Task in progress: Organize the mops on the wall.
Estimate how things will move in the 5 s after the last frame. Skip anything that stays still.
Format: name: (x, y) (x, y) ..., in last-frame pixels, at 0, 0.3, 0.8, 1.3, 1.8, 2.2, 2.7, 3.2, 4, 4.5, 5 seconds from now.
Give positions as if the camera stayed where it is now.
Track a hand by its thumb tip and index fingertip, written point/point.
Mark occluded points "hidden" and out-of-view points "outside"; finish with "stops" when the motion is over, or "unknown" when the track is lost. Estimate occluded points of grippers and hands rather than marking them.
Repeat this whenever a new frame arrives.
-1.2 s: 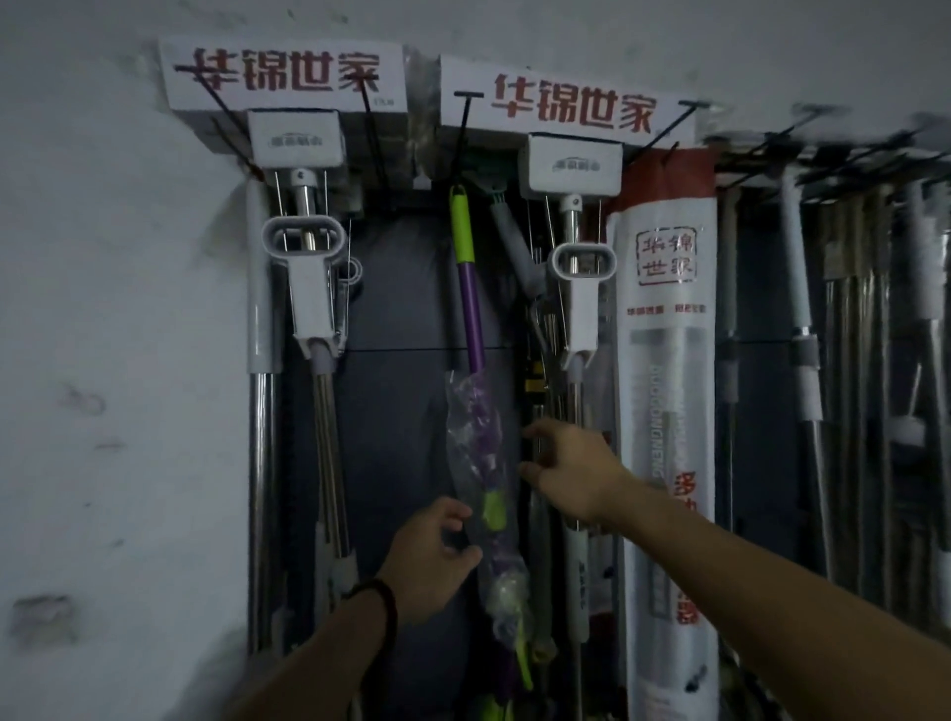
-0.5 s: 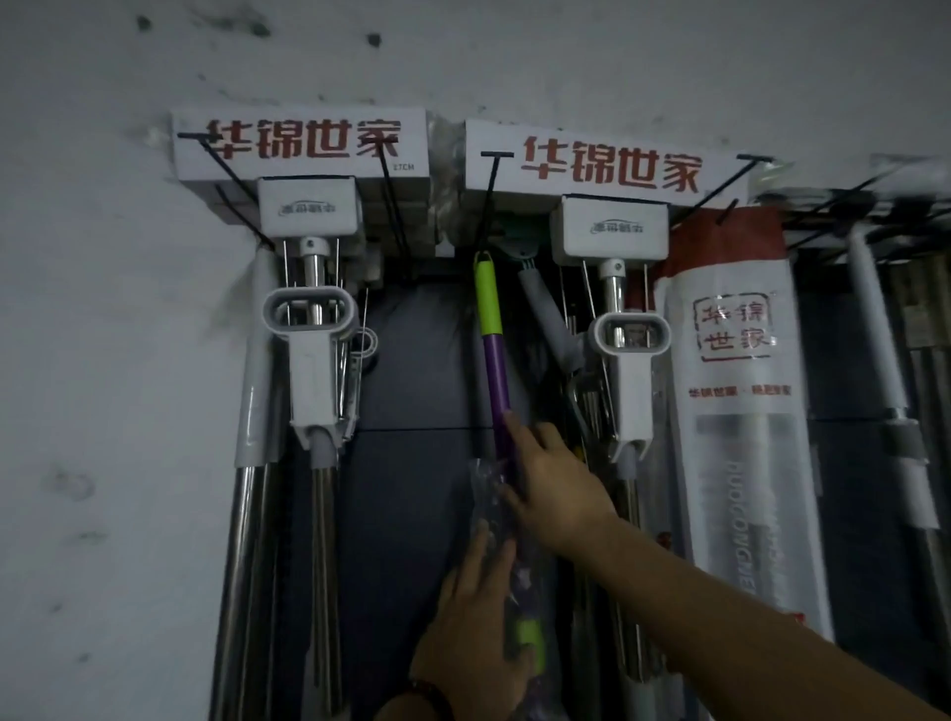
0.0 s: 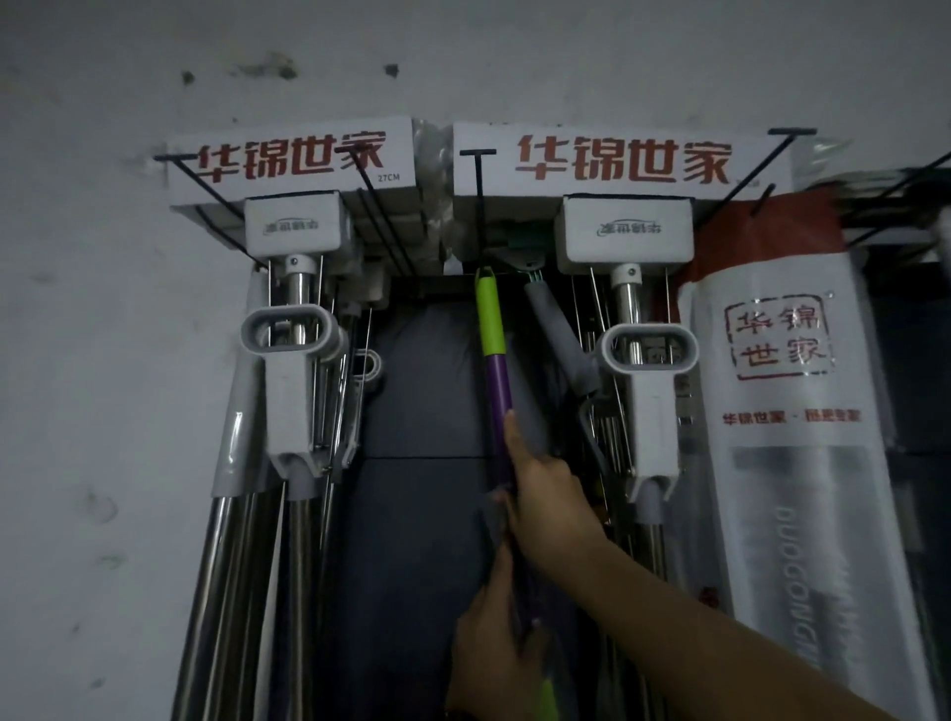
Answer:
purple mop with green grip: (513, 498) (507, 482) (504, 485) (502, 477) (506, 470) stops
sponge mop with wide boxed head: (651, 398) (651, 398) (651, 398) (651, 398) (648, 388) (638, 392) (625, 393) (617, 390) (634, 389) stops
mop in red and white bag: (802, 498) (802, 498) (802, 498) (802, 498) (802, 498) (802, 498) (802, 498) (802, 498) (802, 498) (805, 503) (756, 470)
right hand: (502, 488)/(513, 401) (509, 484)/(507, 402) (491, 470)/(499, 414) (504, 382)/(515, 356) (635, 243)/(628, 183) (653, 223)/(648, 148) (631, 254)/(632, 167) (633, 255)/(626, 185) (916, 413)/(898, 399) (833, 385)/(848, 365) (749, 344)/(750, 360)

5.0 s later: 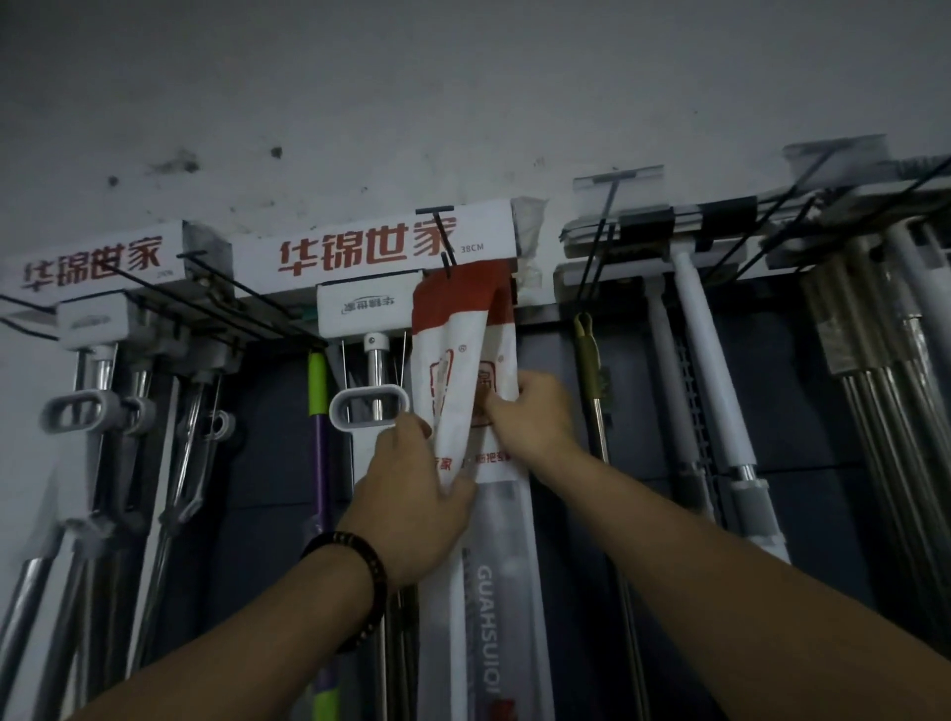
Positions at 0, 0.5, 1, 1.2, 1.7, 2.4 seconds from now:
mop in red and white bag: (446, 513) (440, 498) (443, 493) (446, 501) (467, 493) (490, 482)
left hand: (475, 466)/(446, 439) (472, 484)/(449, 442) (474, 479)/(456, 442) (481, 485)/(457, 443) (538, 461)/(467, 349) (527, 413)/(479, 347)
right hand: (482, 389)/(482, 404) (492, 401)/(495, 407) (508, 402)/(506, 411) (495, 408)/(509, 418) (502, 280)/(501, 327) (496, 321)/(511, 335)

